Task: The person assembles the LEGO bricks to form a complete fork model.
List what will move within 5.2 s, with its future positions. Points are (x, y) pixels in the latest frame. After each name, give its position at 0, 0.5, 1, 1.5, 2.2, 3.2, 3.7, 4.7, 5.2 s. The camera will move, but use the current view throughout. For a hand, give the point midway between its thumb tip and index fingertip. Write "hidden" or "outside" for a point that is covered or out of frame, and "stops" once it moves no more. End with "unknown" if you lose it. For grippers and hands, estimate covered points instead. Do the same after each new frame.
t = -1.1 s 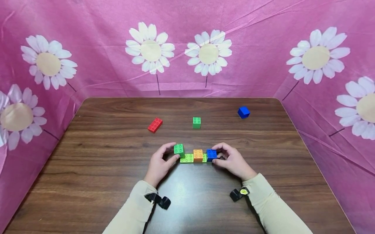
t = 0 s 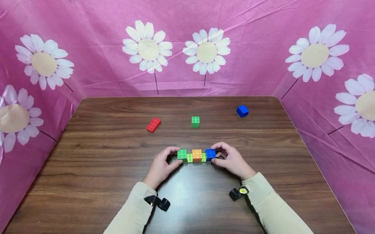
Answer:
left hand: (184, 157) (186, 158) (186, 159) (186, 160) (170, 144) (153, 133) (151, 129) (152, 128) (156, 132)

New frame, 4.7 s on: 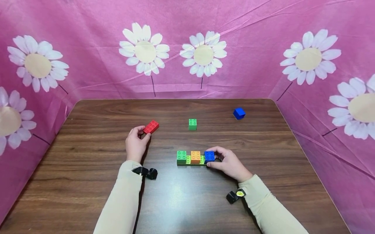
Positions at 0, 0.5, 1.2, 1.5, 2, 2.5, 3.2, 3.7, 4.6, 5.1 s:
lime LEGO plate with orange and blue bricks: (195, 158) (197, 156) (199, 152) (200, 150) (202, 149) (203, 146) (203, 147) (198, 152) (192, 157) (191, 158)
green square LEGO brick: (182, 157) (183, 155) (185, 148) (187, 145) (189, 142) (190, 140) (190, 141) (184, 147) (178, 155) (177, 156)
red rectangular LEGO brick: (151, 127) (156, 132) (165, 141) (167, 144) (173, 149) (184, 158) (191, 163) stops
left hand: (149, 131) (153, 135) (161, 144) (164, 145) (170, 151) (180, 159) (188, 164) (184, 156) (183, 159) (183, 159)
right hand: (210, 160) (211, 159) (214, 156) (215, 155) (216, 153) (217, 152) (217, 153) (213, 156) (208, 159) (206, 161)

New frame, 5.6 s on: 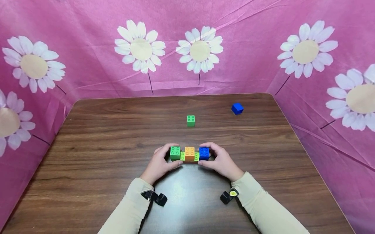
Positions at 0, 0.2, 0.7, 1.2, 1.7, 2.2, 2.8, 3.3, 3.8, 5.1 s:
lime LEGO plate with orange and blue bricks: (189, 154) (189, 154) (189, 155) (189, 155) (189, 155) (188, 153) (185, 150) (182, 146) (182, 145) (176, 134)
green square LEGO brick: (175, 153) (175, 153) (175, 153) (175, 154) (175, 155) (173, 153) (171, 150) (168, 146) (167, 146) (162, 137)
red rectangular LEGO brick: hidden hidden hidden hidden hidden hidden hidden (184, 153) (184, 152) (180, 141)
left hand: (183, 155) (183, 156) (182, 158) (184, 159) (183, 159) (182, 157) (180, 153) (177, 149) (176, 147) (171, 139)
right hand: (203, 156) (202, 158) (201, 159) (200, 159) (201, 156) (209, 146) (207, 136) (202, 126) (197, 120) (194, 137)

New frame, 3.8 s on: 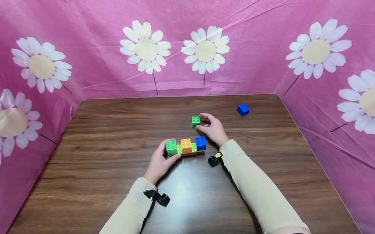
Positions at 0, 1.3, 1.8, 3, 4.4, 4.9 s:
lime LEGO plate with orange and blue bricks: (186, 146) (181, 135) (184, 131) (193, 138) (191, 140) (190, 141)
green square LEGO brick: (172, 148) (167, 139) (170, 136) (178, 138) stops
red rectangular LEGO brick: (189, 154) (185, 143) (187, 139) (192, 148) stops
green square LEGO brick: (196, 122) hidden (192, 147) (191, 152) stops
left hand: (181, 149) (176, 141) (179, 137) (184, 139) (184, 143) (184, 144)
right hand: (202, 121) (199, 138) (196, 147) (205, 140) (202, 143) (202, 144)

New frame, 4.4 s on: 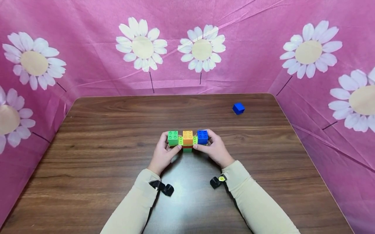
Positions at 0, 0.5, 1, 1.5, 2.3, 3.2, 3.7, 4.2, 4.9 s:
right hand: (199, 141) (198, 142) (197, 144) (197, 145) (197, 143) (196, 144) (196, 143) (216, 128) (224, 123)

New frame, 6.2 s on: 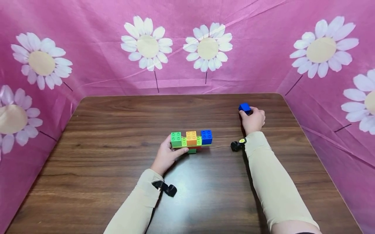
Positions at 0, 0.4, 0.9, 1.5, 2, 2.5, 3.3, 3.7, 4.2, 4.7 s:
blue square LEGO brick: (244, 109) (243, 113) (232, 125) (213, 141) (200, 151) (196, 154) stops
right hand: (251, 109) (250, 114) (238, 128) (218, 142) (204, 151) (201, 151) (204, 145) (215, 131) stops

